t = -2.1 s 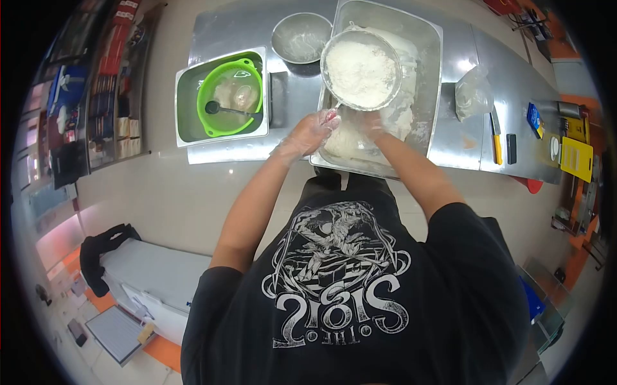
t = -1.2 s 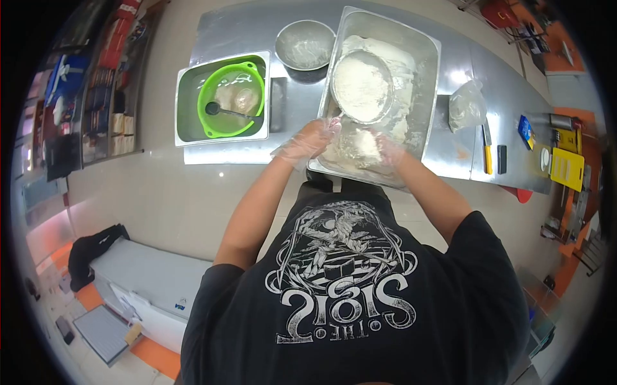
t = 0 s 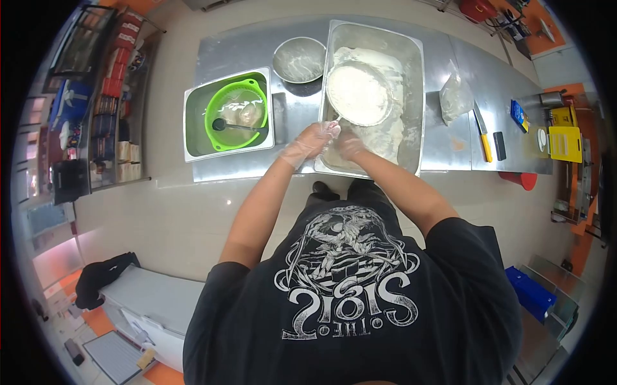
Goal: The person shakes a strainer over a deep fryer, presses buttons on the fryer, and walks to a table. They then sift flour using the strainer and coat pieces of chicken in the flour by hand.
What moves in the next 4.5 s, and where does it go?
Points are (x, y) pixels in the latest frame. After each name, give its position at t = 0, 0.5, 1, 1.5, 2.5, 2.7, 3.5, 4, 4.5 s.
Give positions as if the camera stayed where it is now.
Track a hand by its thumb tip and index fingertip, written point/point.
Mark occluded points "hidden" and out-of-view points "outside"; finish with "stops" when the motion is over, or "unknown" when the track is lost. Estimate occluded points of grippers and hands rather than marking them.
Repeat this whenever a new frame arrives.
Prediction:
metal mesh strainer with red handle: (359, 94) (356, 95) (367, 97) (377, 86) (377, 99) (374, 99) (384, 101) (388, 104) (383, 98)
left hand: (339, 132)/(341, 134) (339, 130)/(336, 135) (362, 127)/(362, 136) (389, 127)/(393, 133) (388, 155)/(376, 131) (389, 156)/(381, 130) (396, 156)/(390, 128) (405, 149)/(389, 123) (405, 149)/(390, 124)
right hand: (337, 144)/(338, 141) (357, 137)/(351, 142) (384, 108)/(385, 112) (385, 105)/(383, 114) (404, 109)/(408, 112) (402, 110)/(404, 112) (412, 118)/(409, 119) (418, 108)/(422, 111) (416, 110)/(417, 110)

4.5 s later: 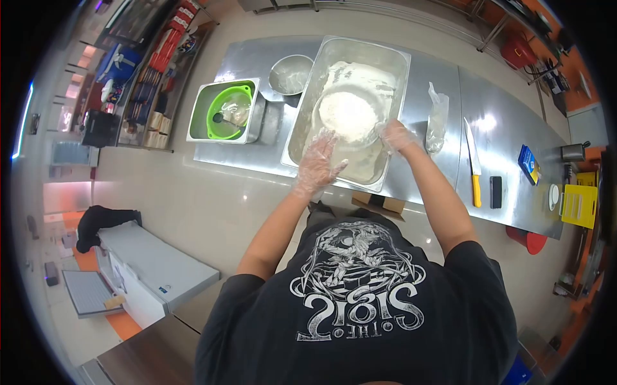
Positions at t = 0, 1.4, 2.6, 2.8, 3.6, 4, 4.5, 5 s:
left hand: (346, 164)/(336, 138) (345, 163)/(338, 137) (365, 142)/(350, 129) (372, 146)/(352, 138) (370, 144)/(350, 144) (372, 148)/(348, 149) (363, 141)/(343, 139) (356, 144)/(337, 139)
right hand: (381, 132)/(385, 133) (375, 132)/(376, 135) (368, 141)/(373, 148) (377, 138)/(379, 143) (376, 146)/(376, 147) (376, 143)/(377, 147) (379, 141)/(381, 144) (374, 143)/(376, 149)

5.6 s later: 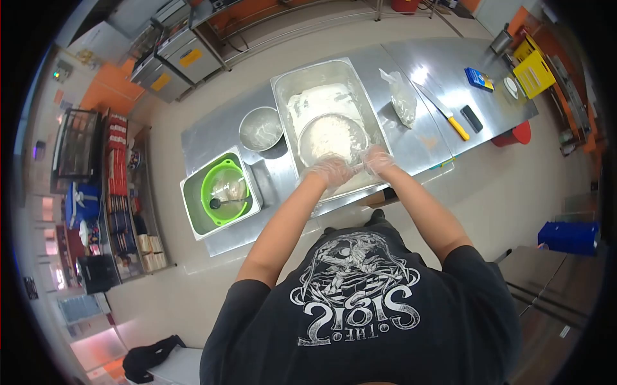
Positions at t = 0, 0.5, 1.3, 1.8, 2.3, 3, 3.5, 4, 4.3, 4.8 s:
metal mesh strainer with red handle: (333, 142) (341, 134) (342, 128) (334, 144) (341, 136) (344, 136) (342, 139) (338, 136) (344, 131) (324, 109)
left hand: (359, 169)/(339, 168) (356, 168)/(333, 170) (358, 159)/(336, 161) (363, 163)/(338, 168) (362, 167)/(338, 169) (359, 169)/(336, 171) (358, 171)/(337, 171) (354, 166)/(334, 163) (354, 171)/(337, 168) (307, 188)/(295, 169)
right hand: (364, 156)/(365, 159) (365, 153)/(367, 159) (362, 150)/(369, 155) (367, 155)/(370, 157) (366, 157)/(370, 160) (368, 158)/(372, 160) (367, 158)/(370, 161) (363, 158)/(368, 161) (367, 152)/(372, 158) (345, 128)/(353, 133)

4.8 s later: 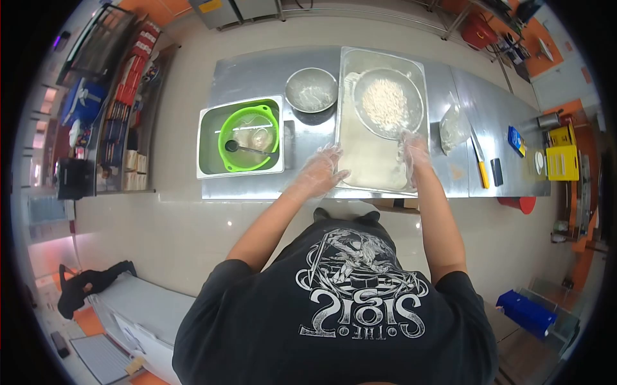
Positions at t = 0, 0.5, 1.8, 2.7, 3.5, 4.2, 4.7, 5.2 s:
metal mesh strainer with red handle: (389, 103) (304, 77) (311, 86) stops
green plastic colander: (249, 138) (249, 138) (249, 138) (249, 138) (249, 138) (227, 125) (229, 124) (233, 128)
black ladle: (249, 150) (249, 150) (206, 165) (217, 149) (234, 164) stops
raw chicken pieces: (254, 138) (254, 138) (254, 138) (254, 138) (254, 138) (231, 133) stops
left hand: (347, 172)/(340, 148) (285, 193)/(275, 177) (197, 171)/(195, 171) (211, 169)/(209, 161) (226, 164)/(224, 166) (192, 139)/(190, 139) (192, 124)/(187, 125) (197, 123)/(194, 122)
right hand: (403, 132)/(405, 139) (309, 107)/(309, 110) (319, 139)/(321, 129) (255, 144)/(260, 143) (260, 108)/(266, 108) (257, 104)/(270, 101) (260, 114)/(273, 117) (265, 127)/(275, 129)

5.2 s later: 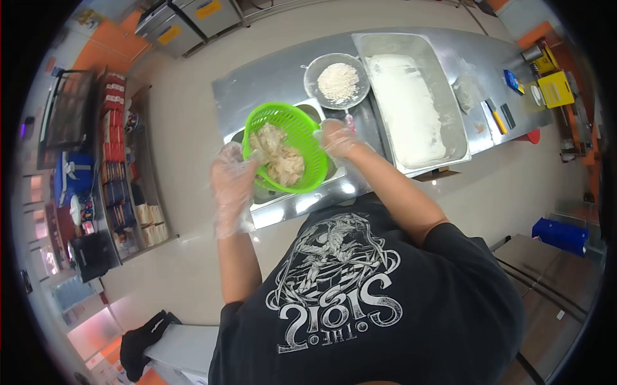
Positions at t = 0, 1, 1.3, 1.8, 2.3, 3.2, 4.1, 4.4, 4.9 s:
green plastic colander: (284, 147) (277, 156) (267, 156) (273, 147) (278, 145) (352, 95) (408, 68) (374, 67) (283, 152)
raw chicken pieces: (277, 155) (290, 149) (274, 148) (264, 148) (265, 147) (355, 93) (418, 107) stops
left hand: (259, 154)/(253, 153) (255, 179)/(255, 180) (254, 180)/(256, 179) (244, 181)/(242, 177) (246, 174)/(242, 170) (323, 112)/(313, 109) (399, 91)/(395, 86) (373, 88)/(367, 84) (301, 182)/(294, 180)
right hand: (315, 136)/(323, 135) (292, 127)/(300, 120) (270, 130)/(273, 118) (301, 129)/(306, 121) (306, 133)/(309, 130) (401, 92)/(401, 88) (445, 76)/(442, 71) (422, 56)/(415, 56) (395, 109)/(388, 109)

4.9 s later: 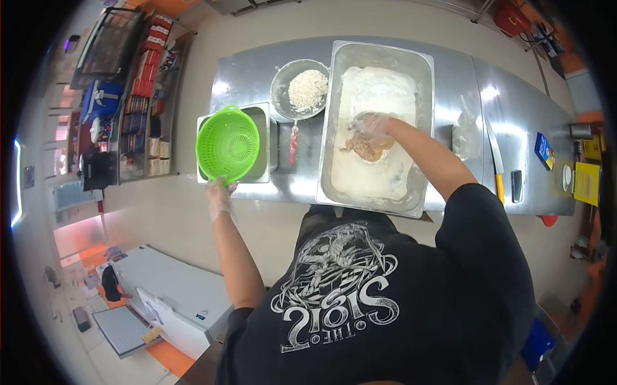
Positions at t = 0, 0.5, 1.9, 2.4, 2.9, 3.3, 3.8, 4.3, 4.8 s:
raw chicken pieces: (368, 143) (373, 162) (362, 167) (360, 139) (374, 173) (368, 172) (358, 155) (366, 179) (381, 155)
left hand: (223, 177)/(222, 173) (222, 166)/(225, 173) (363, 147)/(367, 157) (366, 160)/(354, 151) (367, 153)/(354, 150) (366, 148)/(361, 159) (357, 162)/(349, 158) (369, 151)/(355, 156) (368, 142)/(355, 146)
right hand: (354, 133)/(352, 129) (381, 150)/(386, 146) (366, 152)/(366, 155) (366, 118)/(374, 113) (391, 156)/(392, 151) (368, 158)/(372, 154) (357, 144)/(359, 136) (374, 158)/(378, 162) (385, 134)/(396, 141)

